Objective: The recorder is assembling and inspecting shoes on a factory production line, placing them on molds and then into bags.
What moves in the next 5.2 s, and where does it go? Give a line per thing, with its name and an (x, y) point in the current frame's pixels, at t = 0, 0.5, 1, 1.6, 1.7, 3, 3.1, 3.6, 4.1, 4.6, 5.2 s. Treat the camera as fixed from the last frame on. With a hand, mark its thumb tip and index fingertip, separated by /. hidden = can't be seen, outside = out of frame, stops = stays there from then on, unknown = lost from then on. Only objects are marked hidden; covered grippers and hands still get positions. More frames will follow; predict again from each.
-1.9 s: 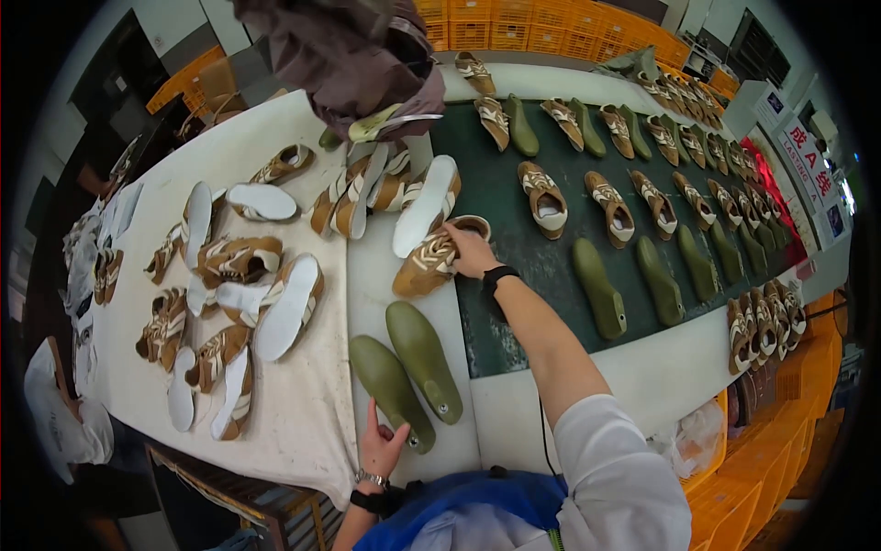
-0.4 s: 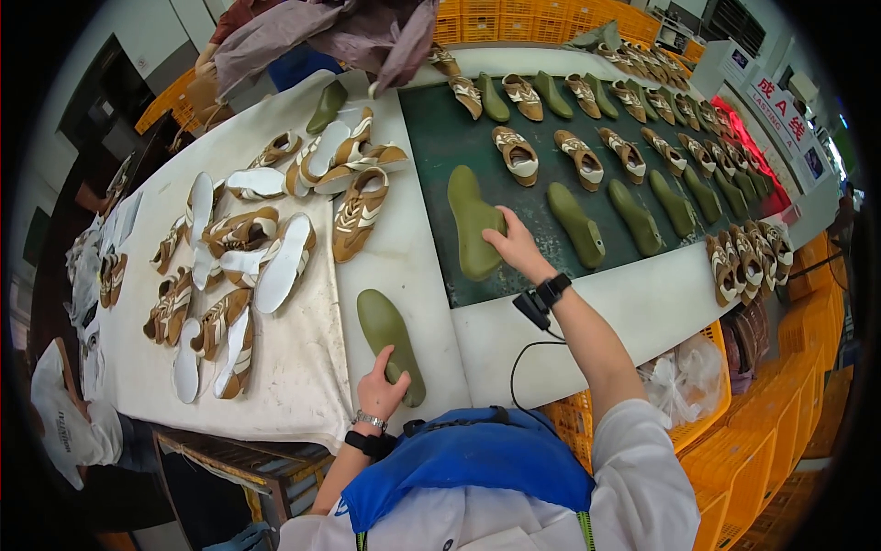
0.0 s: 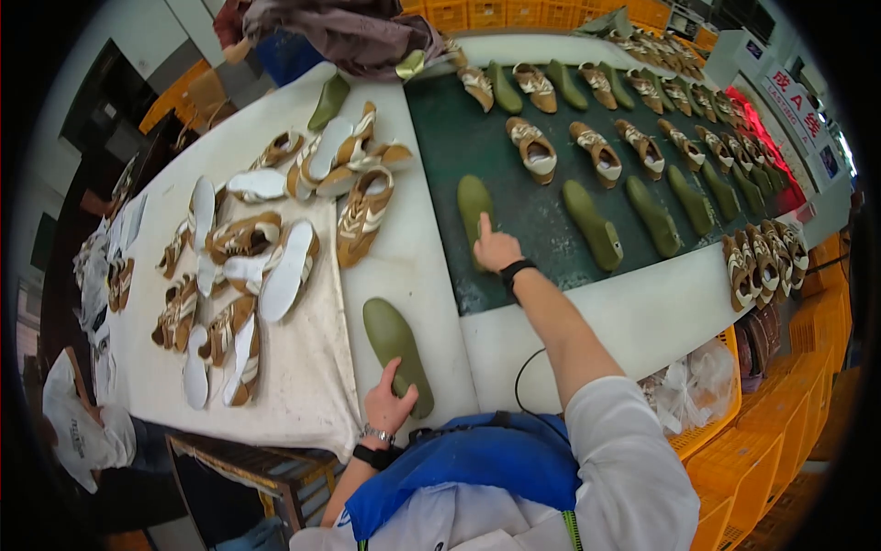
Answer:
green shoe last: (476, 214) (510, 205) stops
brown and white sneaker: (289, 270) (289, 270) (289, 270) (289, 270) (297, 294) (460, 169) (473, 165) stops
brown and white sneaker: (248, 273) (248, 273) (248, 273) (248, 273) (248, 273) (248, 273) (248, 273) (256, 279) (327, 336) (315, 324) (304, 286)
left hand: (413, 388)/(397, 362) (433, 372)/(417, 343) (427, 405)/(413, 376) (431, 405)/(418, 374) (431, 404)/(419, 373) (428, 401)/(415, 372) (429, 399)/(417, 370) (436, 397)/(425, 365) (302, 363)/(330, 371) (302, 359)/(325, 369) (311, 350)/(313, 341)
right hand: (478, 244)/(488, 213) (449, 356)/(436, 333) (424, 245)/(413, 240) (311, 242)/(294, 217) (326, 277)/(315, 251) (436, 207)/(425, 189) (399, 234)/(389, 223) (294, 273)/(298, 264) (367, 258)/(342, 258) (365, 256)/(346, 245) (398, 215)/(398, 211)

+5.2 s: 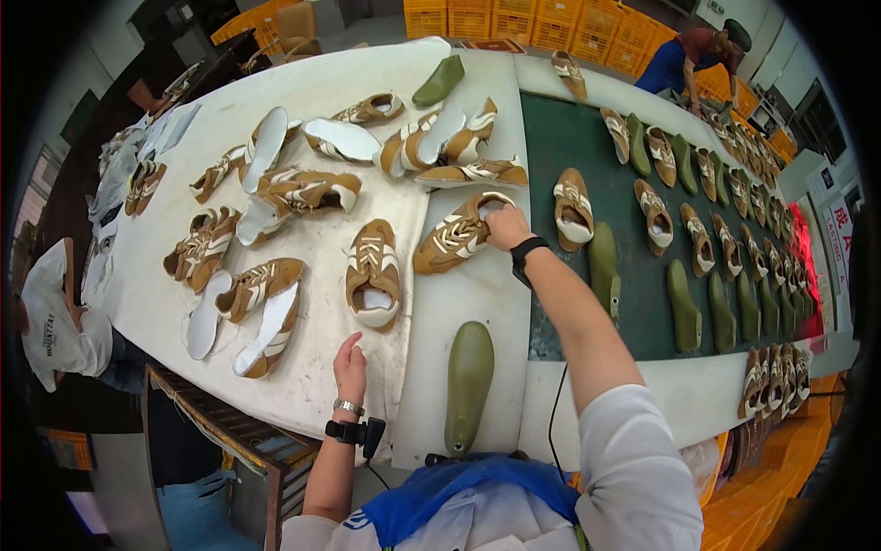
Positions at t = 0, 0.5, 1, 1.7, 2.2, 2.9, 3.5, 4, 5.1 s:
brown and white sneaker: (458, 233) (451, 274) (416, 205) stops
brown and white sneaker: (472, 175) (472, 175) (479, 198) (591, 401) (589, 398) (584, 418) (601, 401) (623, 382) (621, 380)
left hand: (356, 346)/(358, 335) (456, 406)/(447, 389) (438, 417)/(430, 402) (459, 419)/(446, 396) (306, 310)/(309, 291) (479, 472)/(487, 471) outside unknown
right hand: (496, 233)/(496, 228) (464, 277)/(475, 287) (520, 211)/(518, 202) (573, 433)/(586, 421) (555, 447)/(564, 434) (558, 465)/(561, 460) (594, 453)/(592, 446) (611, 440)/(615, 430) (472, 433)/(473, 401)

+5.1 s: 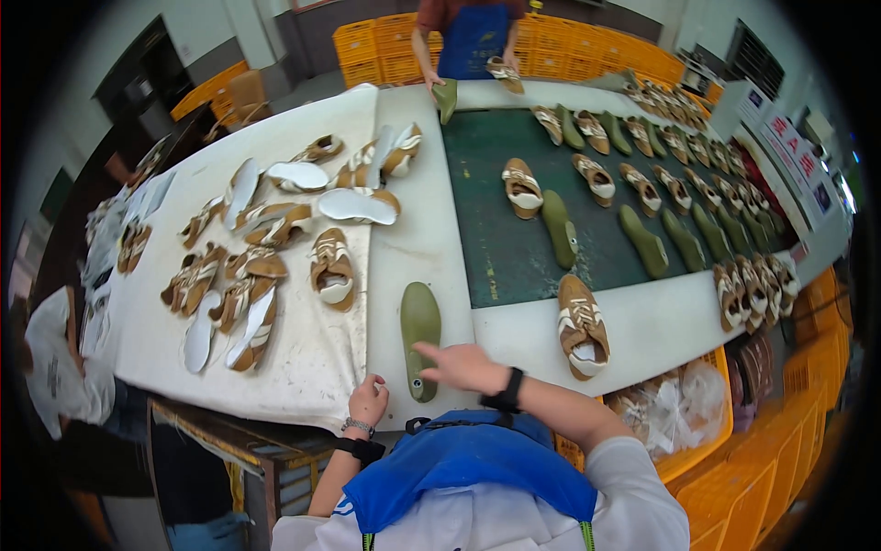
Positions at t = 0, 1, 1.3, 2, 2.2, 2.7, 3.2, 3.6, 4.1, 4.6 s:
green shoe last: (420, 337) (487, 243) (476, 246) (491, 251) (491, 251) (491, 251) (491, 251) (491, 251) (491, 251) (503, 240)
brown and white sneaker: (581, 325) (581, 325) (581, 325) (577, 326) (586, 333) (511, 210) (484, 189) (484, 185) (482, 166) (482, 166)
left hand: (381, 390)/(381, 387) (369, 390)/(370, 385) (325, 391)/(325, 384) (334, 374)/(333, 369) (340, 376)/(340, 370) (331, 373)/(331, 369) (336, 378)/(334, 372) (332, 390)/(329, 385) stops
right hand: (432, 373)/(426, 345) (486, 272)/(490, 244) (477, 277)/(481, 248) (586, 383)/(602, 361) (584, 381)/(597, 365) (527, 250)/(530, 253) (486, 188)/(492, 198) (487, 206)/(498, 198) (497, 210)/(500, 190) (498, 248)/(501, 233)

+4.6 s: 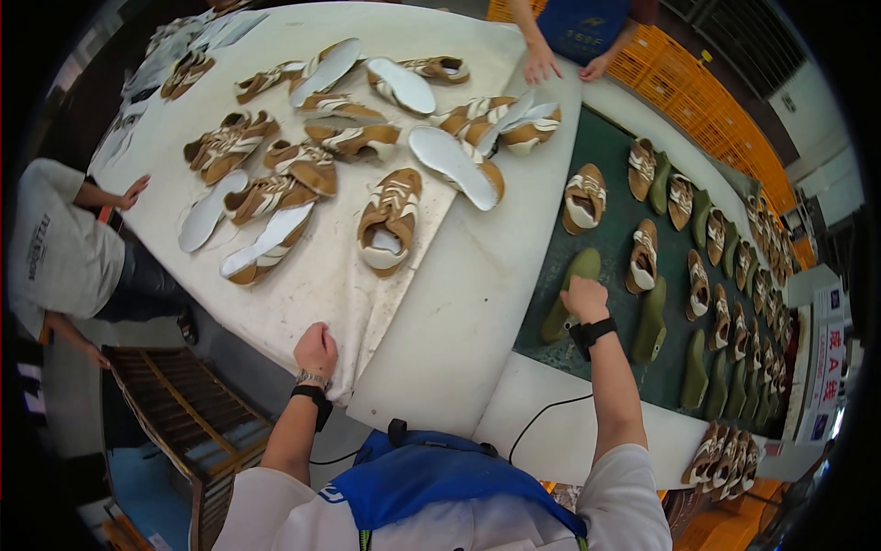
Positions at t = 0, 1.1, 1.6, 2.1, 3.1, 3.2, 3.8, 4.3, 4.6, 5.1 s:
green shoe last: (570, 293) (583, 306) stops
brown and white sneaker: (456, 167) (454, 170) (439, 200) stops
brown and white sneaker: hidden (516, 144) (518, 140) (483, 339) (453, 360) (453, 360) (453, 360) (453, 360) (359, 350) (309, 304)
brown and white sneaker: hidden (468, 116) (468, 116) (468, 116) (546, 194) (554, 208) (498, 376) (441, 376) (400, 352) (344, 299)
left hand: (324, 333)/(325, 328) (324, 334)/(325, 328) (322, 335)/(323, 330) (322, 330)/(324, 324) (324, 325)/(324, 321) (323, 323)/(323, 318) (337, 325)/(342, 318) (345, 418)/(338, 393) (352, 389)/(340, 377) (300, 351)/(293, 339)
right hand: (558, 291)/(569, 276) (478, 193)/(494, 180) (498, 164)/(506, 152) (477, 410)/(476, 398) (620, 219)/(598, 213) (632, 244)/(612, 236) (481, 422)/(489, 410) (428, 421)/(430, 409) (380, 398)/(388, 390) (332, 362)/(334, 354)

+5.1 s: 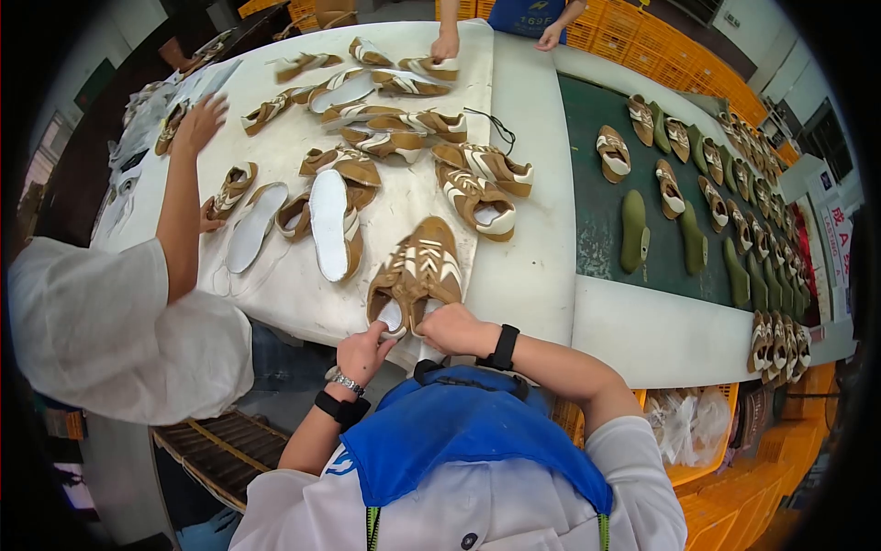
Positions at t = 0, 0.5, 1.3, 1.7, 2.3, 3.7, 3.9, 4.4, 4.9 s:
brown and white sneaker: (485, 167) (478, 161) (507, 94) (507, 94) (507, 94) hidden hidden hidden hidden
brown and white sneaker: (475, 201) (470, 201) (490, 115) (490, 115) (490, 115) hidden hidden hidden hidden
brown and white sneaker: hidden hidden hidden (428, 147) (428, 147) (431, 178) (543, 210) (528, 298) (528, 298)
brown and white sneaker: (257, 227) (257, 227) (257, 227) (257, 227) (478, 205) (484, 299) stops
brown and white sneaker: (335, 226) (335, 226) (335, 226) (335, 226) (335, 226) (335, 226) (335, 226) (335, 226) (363, 210)
left hand: (393, 342)/(382, 332) (391, 345)/(386, 330) (378, 338)/(372, 329) (362, 335)/(357, 326) (360, 328)/(357, 324) (381, 320)/(374, 315) (390, 310)/(386, 303) (342, 289)/(337, 291) (343, 272)/(352, 267)
right hand: (431, 342)/(430, 334) (498, 193)/(497, 157) (469, 134)/(462, 128) (353, 241)/(370, 241) (499, 186)/(493, 173) (468, 180)/(472, 174) (548, 219)/(561, 223) (412, 246)/(415, 254) (411, 213)/(416, 213)

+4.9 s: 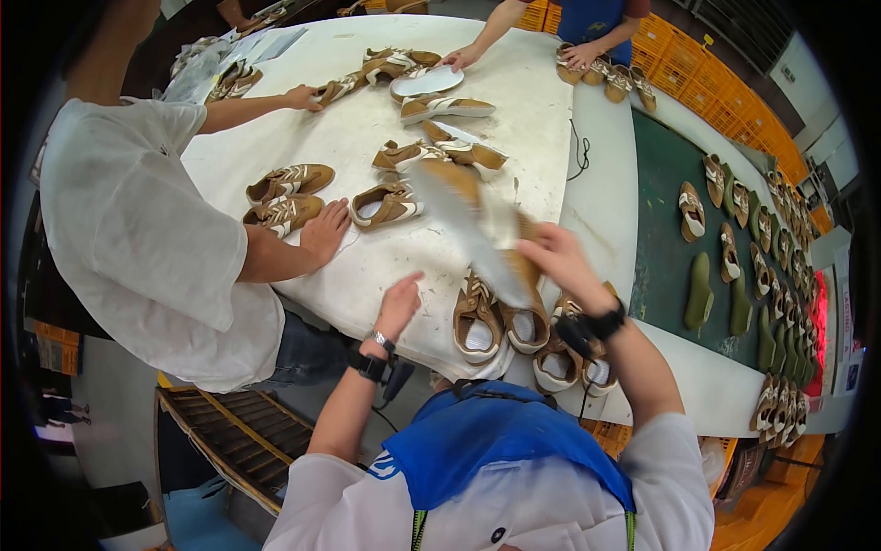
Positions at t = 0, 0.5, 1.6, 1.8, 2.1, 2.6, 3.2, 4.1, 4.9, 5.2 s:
brown and white sneaker: (471, 231) (637, 364) (634, 371) stops
brown and white sneaker: (385, 205) (410, 202) (512, 127) stops
brown and white sneaker: (464, 146) (464, 146) (455, 144) (477, 153) (564, 127) (587, 175) stops
brown and white sneaker: (410, 157) (410, 157) (410, 157) (410, 157) (410, 157) (410, 156) (520, 285) (536, 262) (416, 265) (408, 270)
left hand: (415, 284)/(422, 279) (377, 229)/(369, 224) (414, 308)/(414, 305) (421, 321)/(422, 317) (427, 314)/(427, 310) (425, 304)/(424, 297) (404, 259)/(431, 253) (498, 315)/(481, 269) (443, 318)/(438, 311) (370, 282)/(368, 271)
right hand: (522, 246)/(521, 244) (610, 395)/(617, 392) (475, 176)/(474, 153) (500, 156)/(495, 159) (585, 135)/(573, 137) (440, 180)/(442, 156) (585, 255)/(569, 241) (652, 270)/(649, 250) (750, 370)/(753, 354) (674, 386)/(680, 375)

